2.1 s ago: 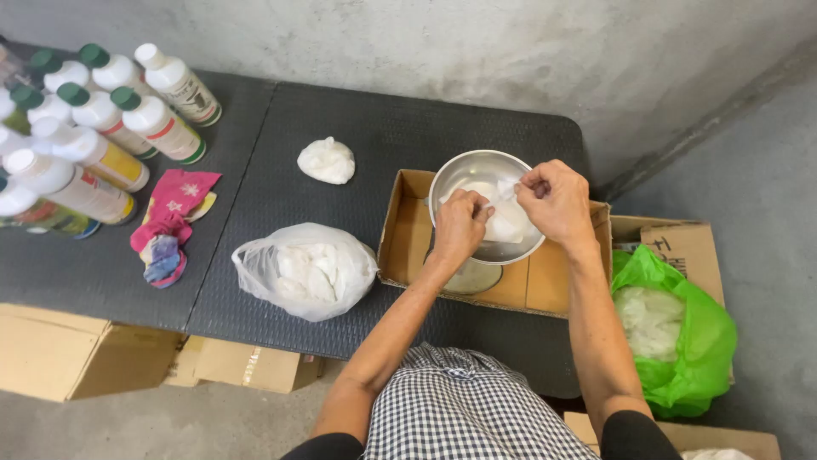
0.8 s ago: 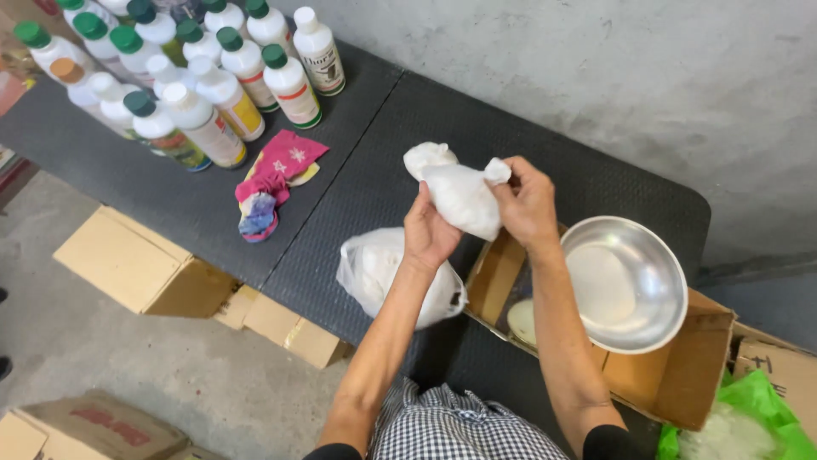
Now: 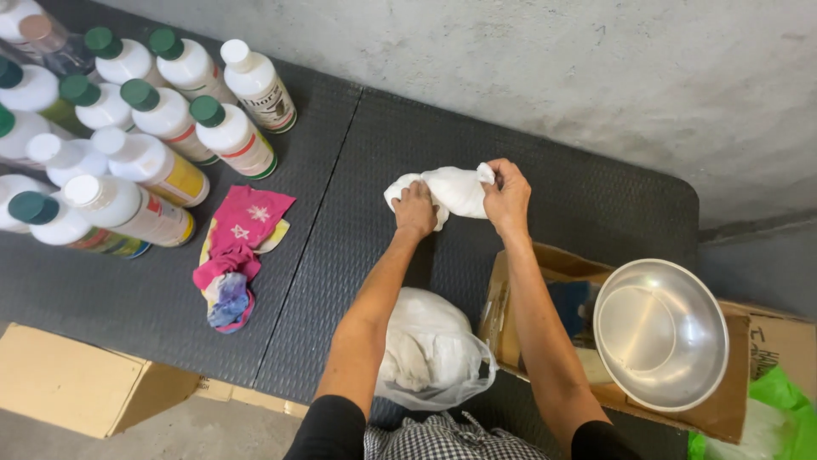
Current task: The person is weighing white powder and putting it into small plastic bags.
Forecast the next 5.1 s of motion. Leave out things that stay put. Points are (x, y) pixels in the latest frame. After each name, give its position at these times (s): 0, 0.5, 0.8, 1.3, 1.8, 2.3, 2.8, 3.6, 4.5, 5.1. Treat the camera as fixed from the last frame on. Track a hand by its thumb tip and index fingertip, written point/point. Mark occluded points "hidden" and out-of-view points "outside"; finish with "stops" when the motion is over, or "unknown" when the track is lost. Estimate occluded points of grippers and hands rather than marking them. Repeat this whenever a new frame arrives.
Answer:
small knotted bag of white powder: (457, 190) (440, 172) (416, 186) (421, 180) (434, 186) stops
small knotted bag of white powder: (408, 195) (417, 210) (419, 220) (424, 220) (421, 225) (432, 237) stops
thin translucent plastic bag: hidden hidden hidden hidden hidden hidden hidden (447, 431) outside (507, 449)
left hand: (437, 209)/(423, 182) (413, 207)/(413, 196) (409, 204)/(417, 196) (417, 204)/(423, 196) (398, 244)/(391, 226) (408, 360)/(396, 330) (456, 458)/(454, 432) outside/(427, 433) (466, 448)/(470, 429) outside/(468, 442)
right hand: (483, 180)/(486, 169) (463, 153)/(462, 142) (440, 169)/(436, 157) (441, 167)/(441, 159) (454, 229)/(452, 213) (464, 341)/(459, 326) (469, 429)/(457, 417) (458, 414)/(461, 403) outside/(555, 437) (535, 418)/(530, 417)

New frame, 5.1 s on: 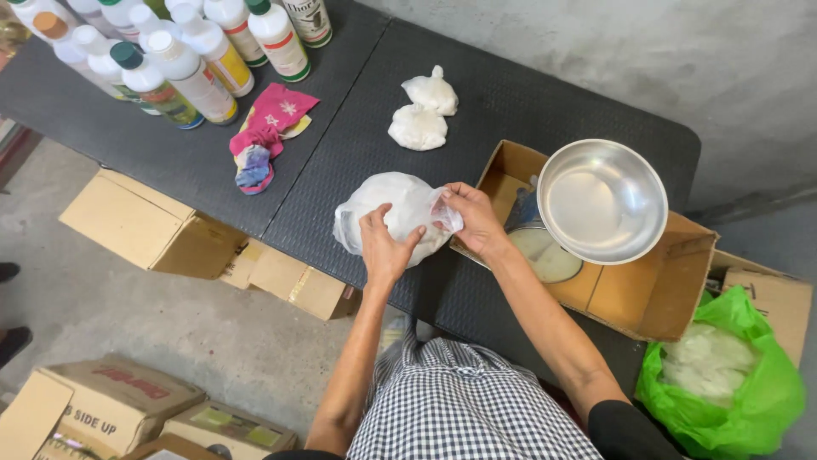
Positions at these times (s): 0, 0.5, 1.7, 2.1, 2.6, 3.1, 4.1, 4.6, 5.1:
thin translucent plastic bag: (419, 215) (393, 216) (397, 224) (398, 227) (399, 221) (395, 222) (382, 220) (403, 229) (477, 205)
left hand: (422, 230)/(388, 205) (410, 221)/(394, 213) (362, 229)/(361, 221) (350, 222)/(357, 215) (365, 233)/(367, 212) (344, 204)/(359, 208) (345, 217)/(358, 202) (356, 216)/(366, 210) (389, 195)/(397, 169)
right hand: (445, 192)/(441, 192) (417, 186)/(416, 188) (446, 199)/(441, 198) (449, 209)/(444, 204) (439, 186)/(439, 186) (439, 195)/(440, 194) (425, 244)/(419, 180) (439, 222)/(435, 202) (572, 201)/(559, 182)

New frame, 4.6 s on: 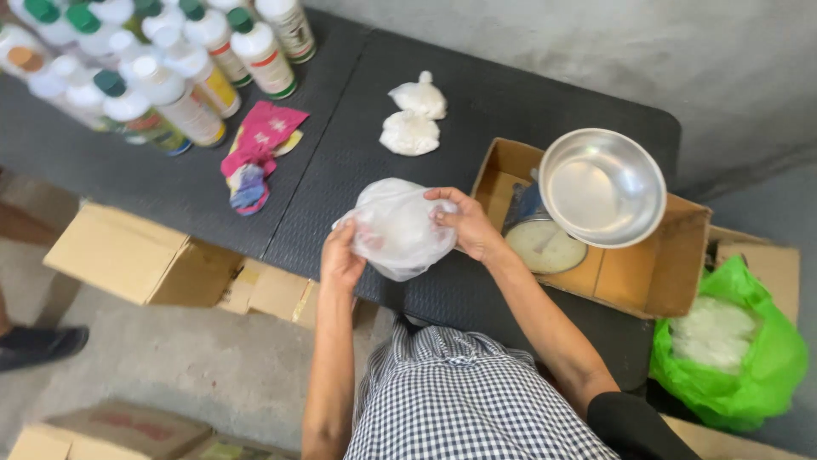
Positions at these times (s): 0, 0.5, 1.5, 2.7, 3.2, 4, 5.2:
thin translucent plastic bag: (401, 227) (453, 192) (590, 181) (594, 193) (599, 190) (592, 182) (592, 182)
left hand: (351, 221)/(360, 214) (385, 194)/(390, 168) (589, 202)/(603, 162) (619, 187)/(623, 189) (617, 163)/(619, 153) outside outside
right hand: (434, 217)/(428, 197) (564, 179)/(549, 162) (646, 217)/(686, 155) (658, 210)/(639, 193) (642, 239)/(629, 223) outside outside

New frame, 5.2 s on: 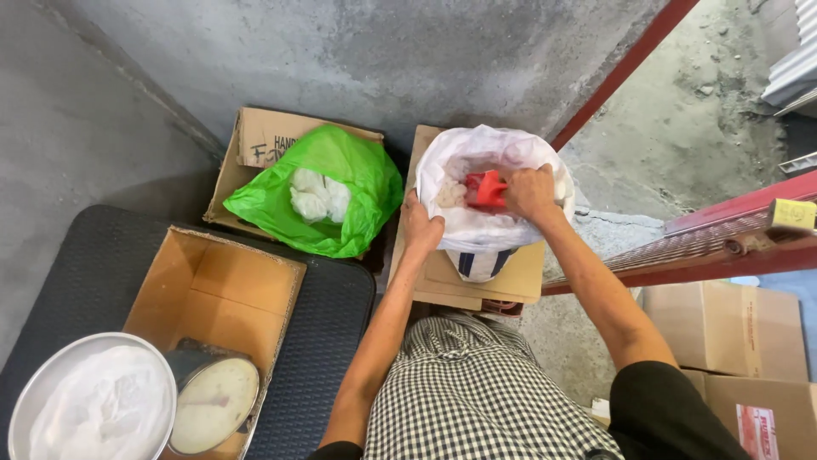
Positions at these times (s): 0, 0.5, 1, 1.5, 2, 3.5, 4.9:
red plastic scoop: (489, 189) (486, 191) (485, 188) (479, 190) (464, 189) (503, 201) (424, 192)
left hand: (436, 217)/(415, 187) (437, 213)/(418, 184) (423, 194)/(414, 180) (407, 198)/(420, 193) (420, 204)/(424, 197) (444, 177)/(434, 151) (358, 267)/(319, 242)
right hand: (509, 187)/(502, 181) (507, 193)/(496, 177) (499, 189)/(495, 177) (492, 193)/(491, 181) (473, 192)/(477, 177) (519, 211)/(528, 206) (454, 203)/(464, 197)

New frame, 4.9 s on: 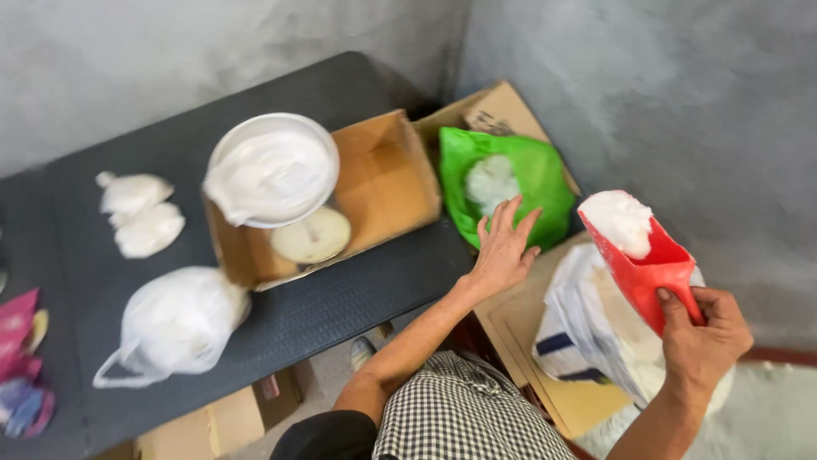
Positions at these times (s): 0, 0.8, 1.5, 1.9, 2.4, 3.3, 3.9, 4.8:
thin translucent plastic bag: (266, 174) (266, 174) (289, 177) (288, 176) (296, 180) (291, 178) (292, 173) (282, 155)
red plastic scoop: (642, 262) (339, 150) (273, 156) (264, 160) (263, 158) (273, 144) (282, 153) (325, 135)
left hand: (535, 253)/(538, 210) (192, 192)/(170, 178) (224, 197)/(212, 185) (212, 162)/(216, 159) (227, 167)/(231, 158) (220, 166)/(223, 154) (229, 169)/(228, 157) (226, 170)/(199, 148)
right hand: (665, 293)/(680, 298) (371, 159)/(381, 154) (294, 150)/(288, 141) (280, 144)/(274, 147) (274, 139)/(263, 142) (284, 127)/(275, 130) (300, 129)/(297, 134) (362, 137)/(366, 125)

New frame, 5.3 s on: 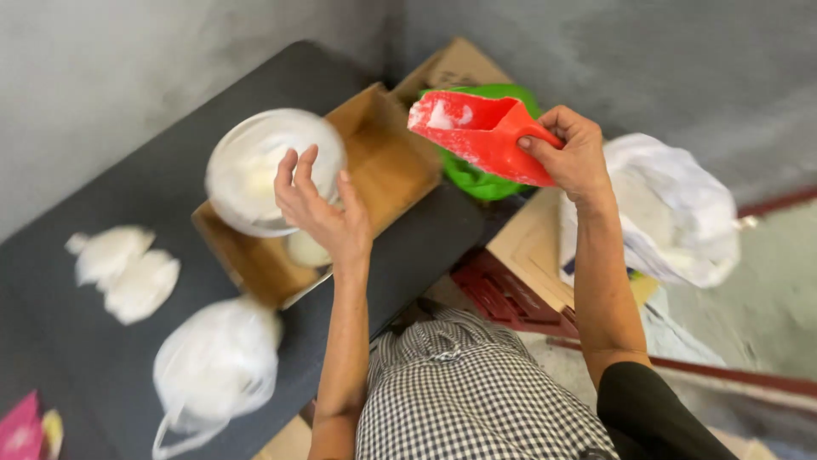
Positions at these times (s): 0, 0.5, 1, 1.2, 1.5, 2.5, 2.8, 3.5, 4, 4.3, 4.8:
red plastic scoop: (485, 135) (690, 225) (660, 204) (645, 203) (641, 204) (702, 204) (651, 178) (384, 156) (285, 142) (267, 151) (282, 149)
left hand: (342, 175)/(310, 150) (576, 205)/(570, 179) (622, 211)/(617, 176) (621, 212)/(619, 179) (622, 214)/(617, 179) (623, 220)/(620, 188) (574, 210)/(562, 179) (252, 246)/(211, 243) (233, 194)/(200, 193) (232, 196)/(208, 189) (226, 204)/(187, 192)
right hand: (527, 138)/(537, 133) (717, 232)/(738, 231) (675, 213)/(688, 205) (648, 219)/(675, 198) (655, 209)/(671, 202) (732, 230)/(748, 233) (686, 202)/(701, 205) (418, 149)/(422, 125) (302, 134)/(301, 136) (287, 140)/(284, 140) (310, 142)/(316, 128)

